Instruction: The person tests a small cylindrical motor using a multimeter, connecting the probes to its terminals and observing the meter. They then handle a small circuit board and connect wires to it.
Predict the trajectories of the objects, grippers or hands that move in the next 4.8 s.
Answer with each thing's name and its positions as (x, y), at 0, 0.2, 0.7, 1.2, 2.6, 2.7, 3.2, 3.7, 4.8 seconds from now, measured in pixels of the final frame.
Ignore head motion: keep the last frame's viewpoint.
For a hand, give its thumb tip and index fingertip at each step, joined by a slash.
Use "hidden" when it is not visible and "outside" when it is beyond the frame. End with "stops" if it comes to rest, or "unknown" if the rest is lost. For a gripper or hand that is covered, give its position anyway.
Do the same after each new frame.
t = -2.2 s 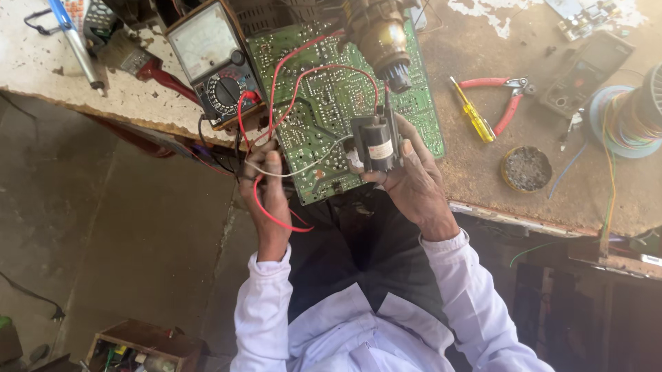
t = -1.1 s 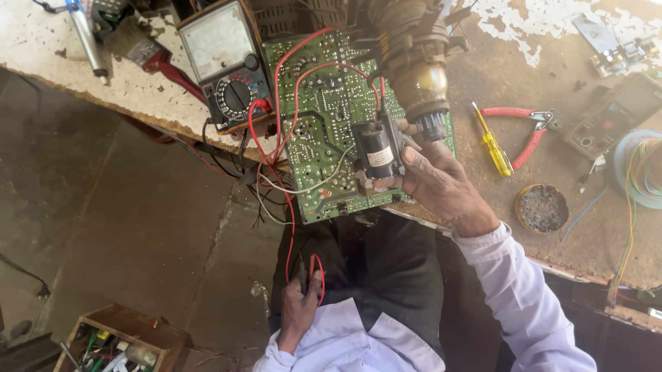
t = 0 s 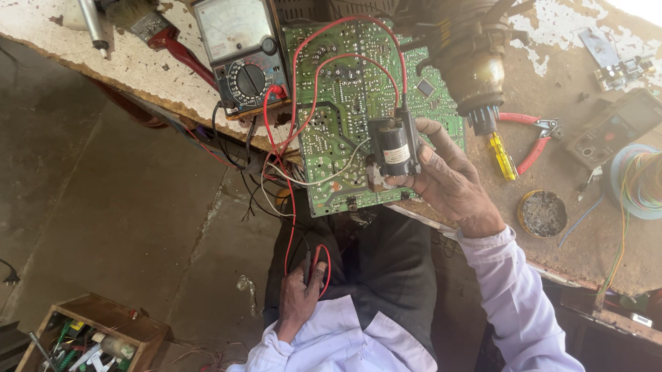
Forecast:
black cylindrical motor-like component with white label: (394, 147) (394, 148) (393, 150) (391, 153) (392, 152) (395, 149) (397, 145) (395, 147) (429, 147)
red and black multimeter probes: (311, 267) (311, 266) (311, 266) (308, 266) (310, 264) (311, 263) (309, 262) (311, 262) (259, 258)
left hand: (324, 261)/(320, 272) (323, 262)/(320, 272) (323, 263)/(319, 264) (321, 261)/(316, 258) (322, 262)/(319, 258) (322, 261)/(320, 265) (320, 260)/(313, 257) (323, 260)/(316, 255) (270, 229)/(254, 227)
right hand: (427, 148)/(410, 124) (427, 149)/(410, 124) (426, 149)/(406, 125) (421, 156)/(401, 129) (423, 155)/(406, 130) (425, 153)/(406, 127) (429, 150)/(409, 122) (427, 152)/(409, 125) (424, 149)/(427, 120)

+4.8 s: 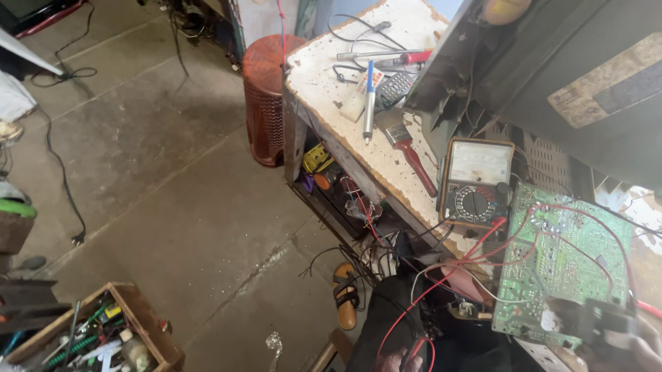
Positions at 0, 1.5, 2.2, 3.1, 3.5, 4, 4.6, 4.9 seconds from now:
black cylindrical motor-like component with white label: (605, 325) (597, 365) outside outside stops
red and black multimeter probes: (411, 354) outside outside outside outside stops
left hand: (432, 332)/(409, 322) outside outside outside outside outside outside outside
right hand: (606, 327)/(601, 300) outside/(625, 369) outside outside outside outside stops

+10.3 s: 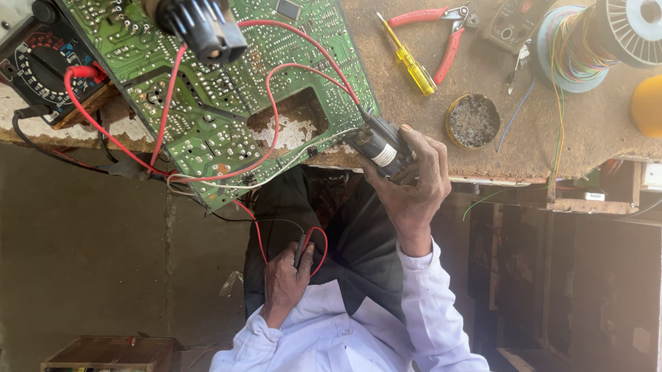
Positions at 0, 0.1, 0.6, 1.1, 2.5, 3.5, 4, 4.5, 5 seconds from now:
black cylindrical motor-like component with white label: (380, 148) (381, 148) (380, 148) (381, 148) (362, 152) (351, 155) stops
red and black multimeter probes: (303, 249) (303, 249) (302, 249) (302, 248) (303, 250) (301, 251) (299, 251) (301, 250) (276, 237)
left hand: (311, 247)/(306, 249) (311, 247)/(306, 250) (311, 247)/(305, 250) (311, 247)/(305, 245) (311, 248)/(306, 249) (308, 250)/(302, 253) (306, 250)/(302, 250) (308, 251)/(303, 254) (317, 225)/(308, 215)
right hand: (362, 157)/(406, 128) (363, 157)/(406, 128) (364, 159)/(407, 129) (364, 159)/(408, 129) (342, 158)/(391, 156) (318, 161)/(374, 171) (316, 161)/(374, 170) stops

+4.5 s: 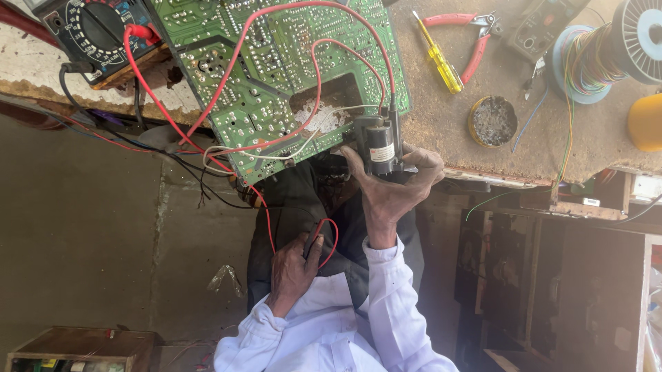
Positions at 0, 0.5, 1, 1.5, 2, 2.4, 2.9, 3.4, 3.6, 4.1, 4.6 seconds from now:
red and black multimeter probes: (312, 240) (301, 220) (346, 196) (350, 189) (349, 188) (351, 189) (355, 195) stops
left hand: (320, 240)/(314, 243) (342, 210)/(333, 201) (390, 189)/(349, 141) (388, 182)/(364, 134) (387, 184)/(364, 133) (387, 182)/(366, 135) (390, 184)/(369, 137) (394, 188)/(374, 141) (394, 186)/(374, 141) (393, 188)/(371, 143) (390, 187)/(370, 145)
right hand: (343, 150)/(402, 159) (343, 150)/(400, 160) (362, 157)/(402, 162) (369, 162)/(403, 159) (373, 163)/(407, 164) (374, 164)/(406, 167) (377, 165)/(407, 164) stops

